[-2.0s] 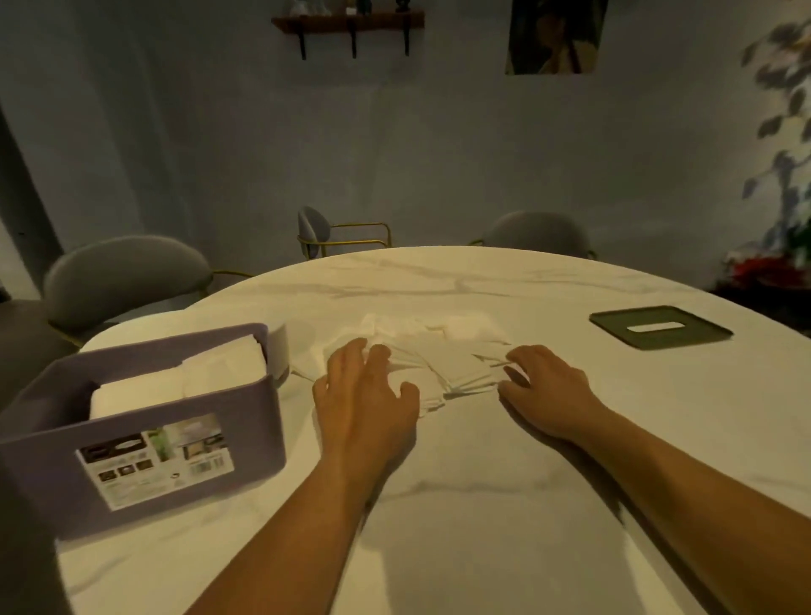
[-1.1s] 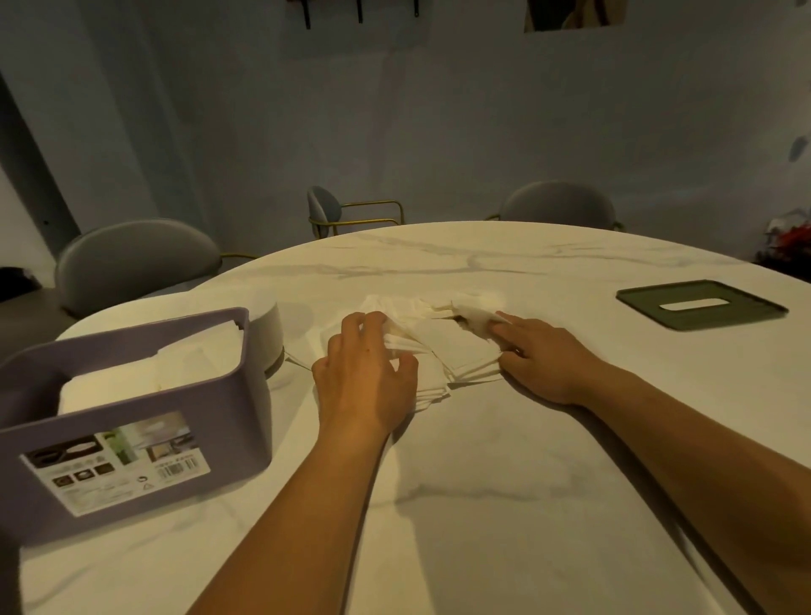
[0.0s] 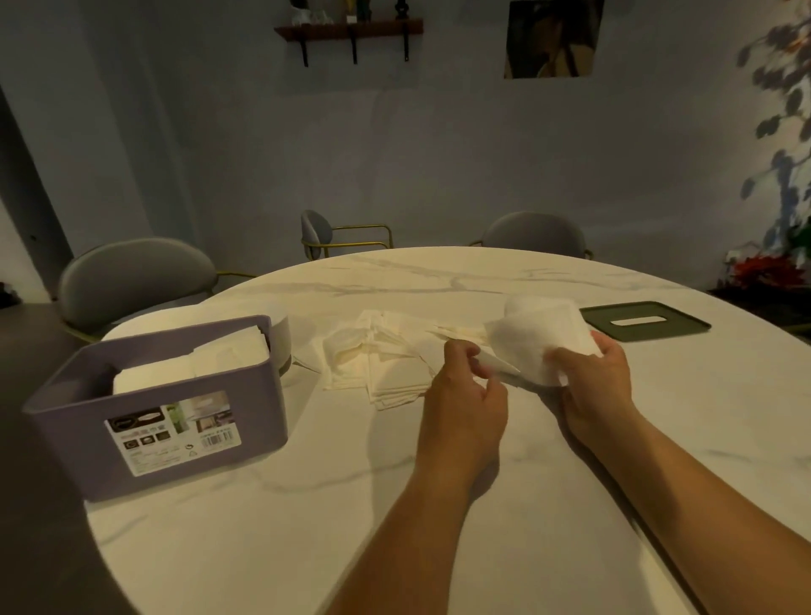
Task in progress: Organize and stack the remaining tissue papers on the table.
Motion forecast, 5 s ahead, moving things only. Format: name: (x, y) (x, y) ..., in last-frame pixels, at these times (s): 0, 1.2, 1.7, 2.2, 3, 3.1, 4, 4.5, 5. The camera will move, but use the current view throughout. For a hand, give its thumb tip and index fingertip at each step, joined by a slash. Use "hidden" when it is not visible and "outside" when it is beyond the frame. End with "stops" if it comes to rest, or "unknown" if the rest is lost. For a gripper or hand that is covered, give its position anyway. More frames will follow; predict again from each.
stack of white tissues: (540, 339) (471, 353) (459, 368) (472, 362) (424, 371) (425, 372) (449, 385) (437, 384) (435, 385)
white folded tissue: hidden hidden hidden hidden (484, 361) (487, 354) (446, 368) hidden hidden
white folded tissue: hidden hidden hidden hidden hidden hidden hidden (495, 350) (515, 350)
left hand: (493, 368)/(486, 348) (464, 397)/(457, 336) (429, 335)/(463, 336) (464, 358)/(470, 348) (395, 338)/(418, 341) (390, 336)/(420, 340) (410, 333)/(457, 341) (403, 337)/(441, 350) (398, 332)/(440, 349)
right hand: (535, 351)/(577, 323) (514, 348)/(510, 356) (475, 357)/(458, 351) (485, 343)/(481, 351) (489, 383)/(479, 375) (498, 370)/(484, 362) (459, 361)/(445, 363) (507, 365)/(498, 362) (507, 355)/(522, 336)

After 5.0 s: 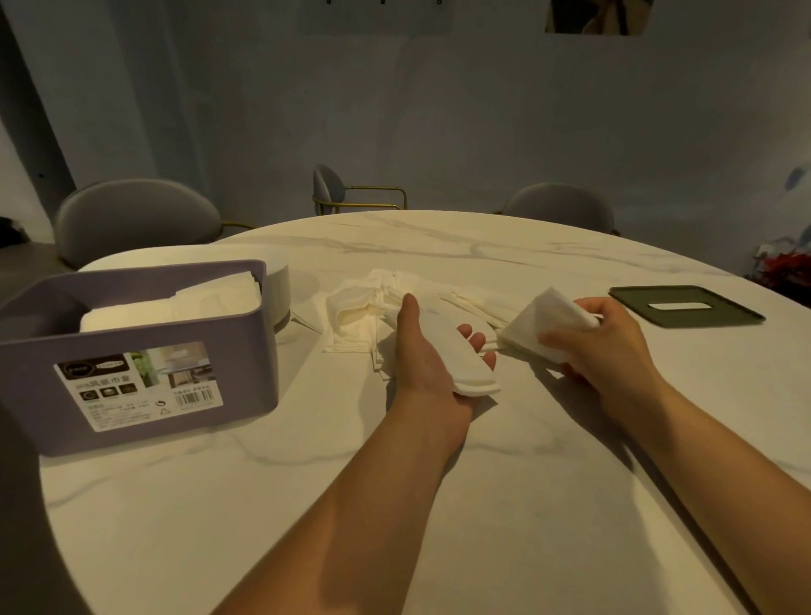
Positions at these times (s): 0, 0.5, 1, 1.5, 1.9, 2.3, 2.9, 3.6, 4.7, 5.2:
stack of white tissues: (454, 355) (468, 358) (458, 347) (469, 350) (464, 353) (464, 354) (474, 366) (469, 354) (461, 356) (457, 356)
white folded tissue: (545, 325) (546, 290) (453, 319) (467, 329) (464, 336) (469, 338) (501, 304) (462, 331) hidden hidden
white folded tissue: hidden hidden hidden hidden hidden hidden hidden hidden (502, 317) (516, 353)
left hand: (414, 291)/(460, 315) (436, 295)/(485, 320) (410, 296)/(455, 306) (436, 305)/(482, 310) (428, 310)/(472, 316) (426, 310)/(469, 314) (440, 308)/(490, 322) (425, 295)/(481, 312) (421, 299)/(475, 326) (416, 296)/(470, 314)
right hand: (536, 329)/(554, 310) (571, 277)/(573, 269) (465, 331)/(465, 303) (487, 349)/(470, 329) (477, 366)/(461, 342) (500, 349)/(473, 338) (523, 301)/(515, 299) (511, 330)/(495, 327) (523, 335)/(521, 342) (529, 364)/(532, 312)

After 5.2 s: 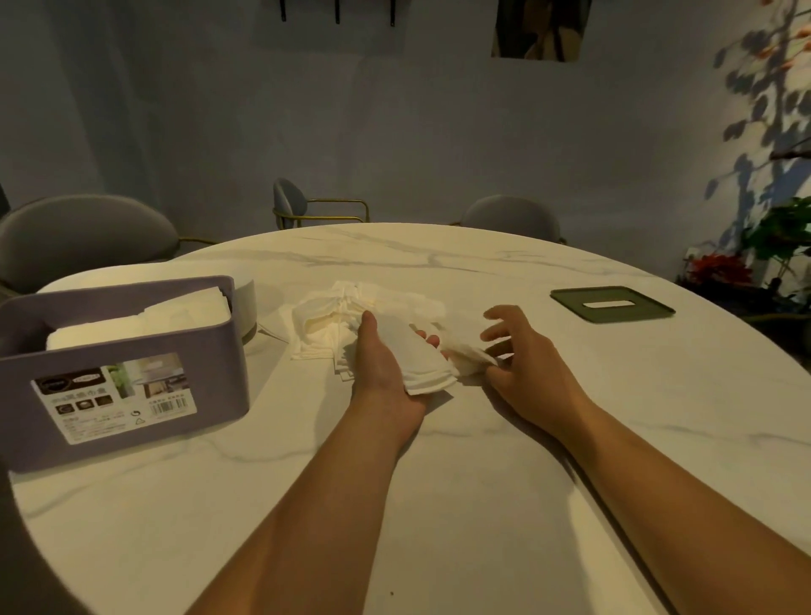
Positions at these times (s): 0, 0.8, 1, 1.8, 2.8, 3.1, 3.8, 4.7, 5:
white folded tissue: (466, 351) (503, 323) (519, 317) (408, 344) hidden hidden hidden hidden hidden
white folded tissue: hidden hidden hidden hidden (490, 330) (500, 323) (419, 339) hidden hidden
white folded tissue: hidden hidden hidden hidden hidden hidden hidden (462, 362) (476, 330)
left hand: (375, 304)/(424, 318) (372, 303)/(425, 319) (381, 299)/(433, 322) (361, 301)/(422, 314) (349, 303)/(409, 314) (383, 300)/(436, 323) (389, 302)/(432, 315) (354, 302)/(409, 318) (361, 299)/(416, 316)
right hand: (478, 360)/(478, 314) (527, 313)/(528, 304) (535, 305)/(546, 292) (473, 310)/(479, 287) (497, 329)/(502, 306) (511, 310)/(510, 298) (435, 350)/(426, 353) (470, 354)/(460, 350) (493, 317)/(485, 319)

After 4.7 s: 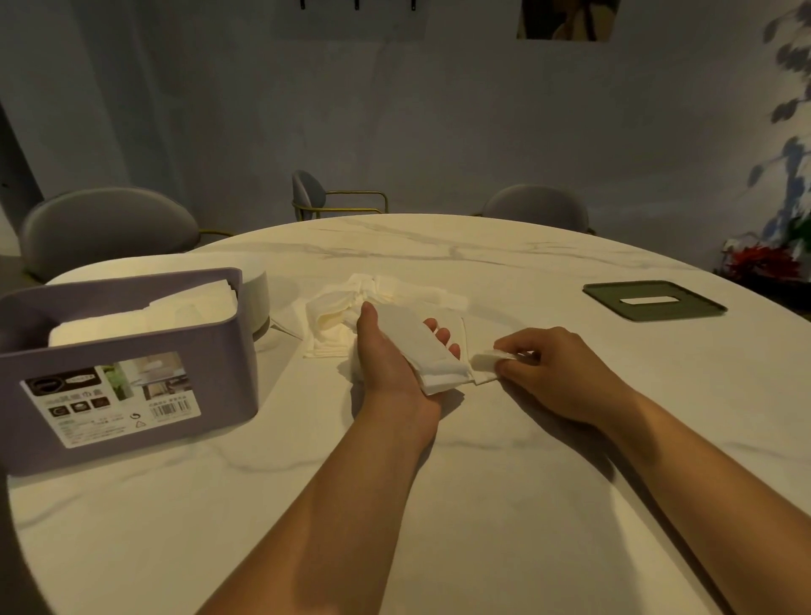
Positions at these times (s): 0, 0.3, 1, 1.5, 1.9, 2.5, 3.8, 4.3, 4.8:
stack of white tissues: (421, 347) (425, 346) (453, 353) (456, 356) (445, 354) (418, 346) (443, 349) (434, 331) (477, 316)
white folded tissue: (488, 363) (504, 328) (507, 330) (524, 286) (443, 334) hidden hidden hidden hidden
white folded tissue: hidden hidden hidden hidden hidden (472, 361) (446, 332) hidden hidden
left hand: (370, 297)/(430, 314) (378, 294)/(437, 313) (412, 291)/(465, 311) (416, 294)/(469, 318) (406, 291)/(460, 307) (374, 296)/(424, 308) (416, 283)/(467, 310) (417, 305)/(445, 311) (452, 324)/(427, 303)
right hand: (496, 354)/(485, 349) (523, 314)/(514, 316) (517, 315)/(509, 324) (527, 292)/(530, 279) (464, 341)/(452, 335) (483, 366)/(467, 366) (463, 343)/(453, 338) (485, 301)/(477, 286) (511, 301)/(514, 276)

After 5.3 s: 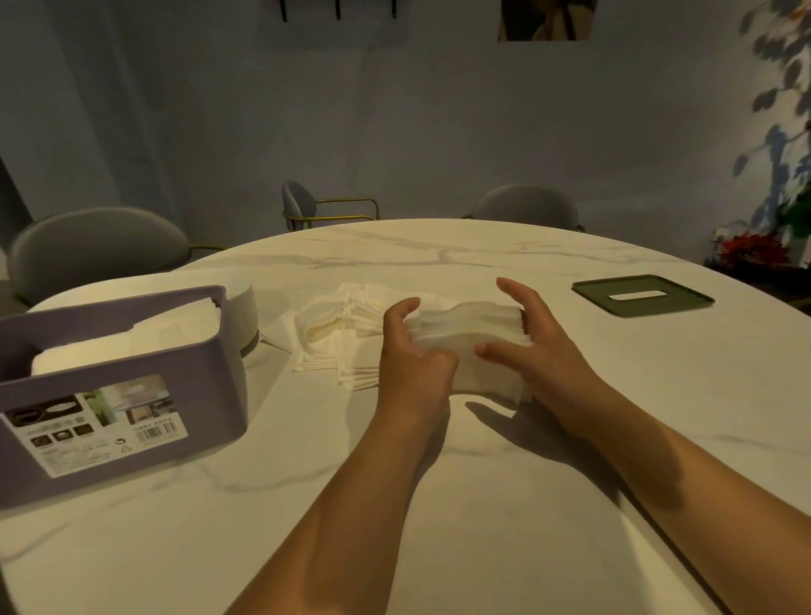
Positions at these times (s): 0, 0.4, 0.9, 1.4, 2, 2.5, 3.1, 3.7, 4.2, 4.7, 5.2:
stack of white tissues: (471, 349) (476, 357) (476, 354) (475, 354) (480, 356) stops
left hand: (454, 355)/(423, 288) (461, 359)/(441, 298) (453, 315)/(436, 288) (419, 319)/(428, 322) (462, 349)/(428, 283) (466, 345)/(452, 292) (453, 360)/(421, 295) (455, 335)/(436, 295) (430, 321)/(438, 325) (462, 328)/(438, 296) (466, 358)/(437, 296)
right hand: (469, 332)/(494, 269) (471, 340)/(483, 316) (476, 336)/(485, 291) (479, 335)/(492, 286) (493, 329)/(494, 284) (486, 331)/(487, 293) (493, 351)/(502, 289) (505, 336)/(503, 298) (501, 343)/(497, 303) (497, 343)/(495, 324) (489, 357)/(496, 296)

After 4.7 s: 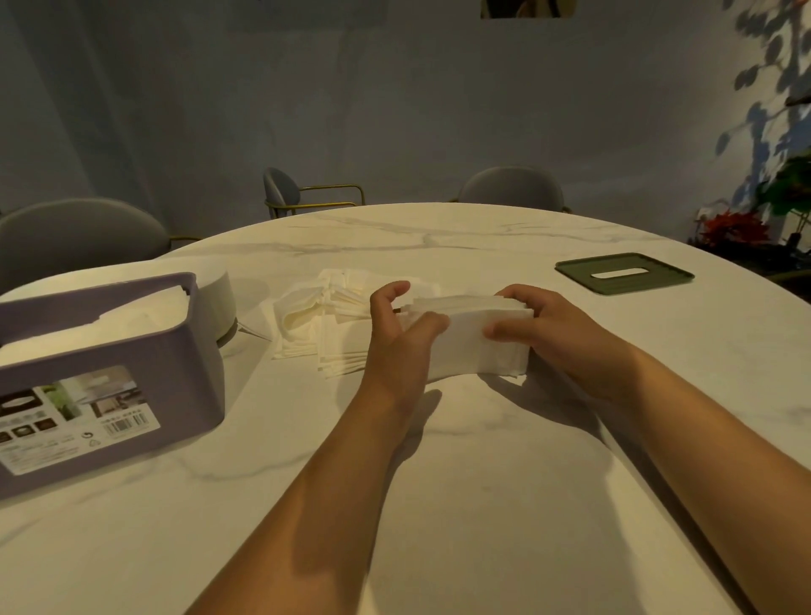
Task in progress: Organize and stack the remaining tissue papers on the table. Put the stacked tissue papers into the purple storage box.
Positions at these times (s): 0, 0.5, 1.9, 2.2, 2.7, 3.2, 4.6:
stack of white tissues: (468, 336) (466, 336) (414, 357) (264, 336) (41, 240) (15, 316) (10, 335)
left hand: (442, 308)/(417, 277) (448, 339)/(417, 278) (399, 336)/(342, 284) (248, 307)/(182, 234) outside outside (347, 325)/(344, 296)
right hand: (479, 323)/(476, 304) (471, 337)/(478, 276) (411, 323)/(417, 328) (260, 293)/(261, 282) (36, 232)/(75, 205) (5, 319)/(85, 295) (373, 296)/(383, 295)

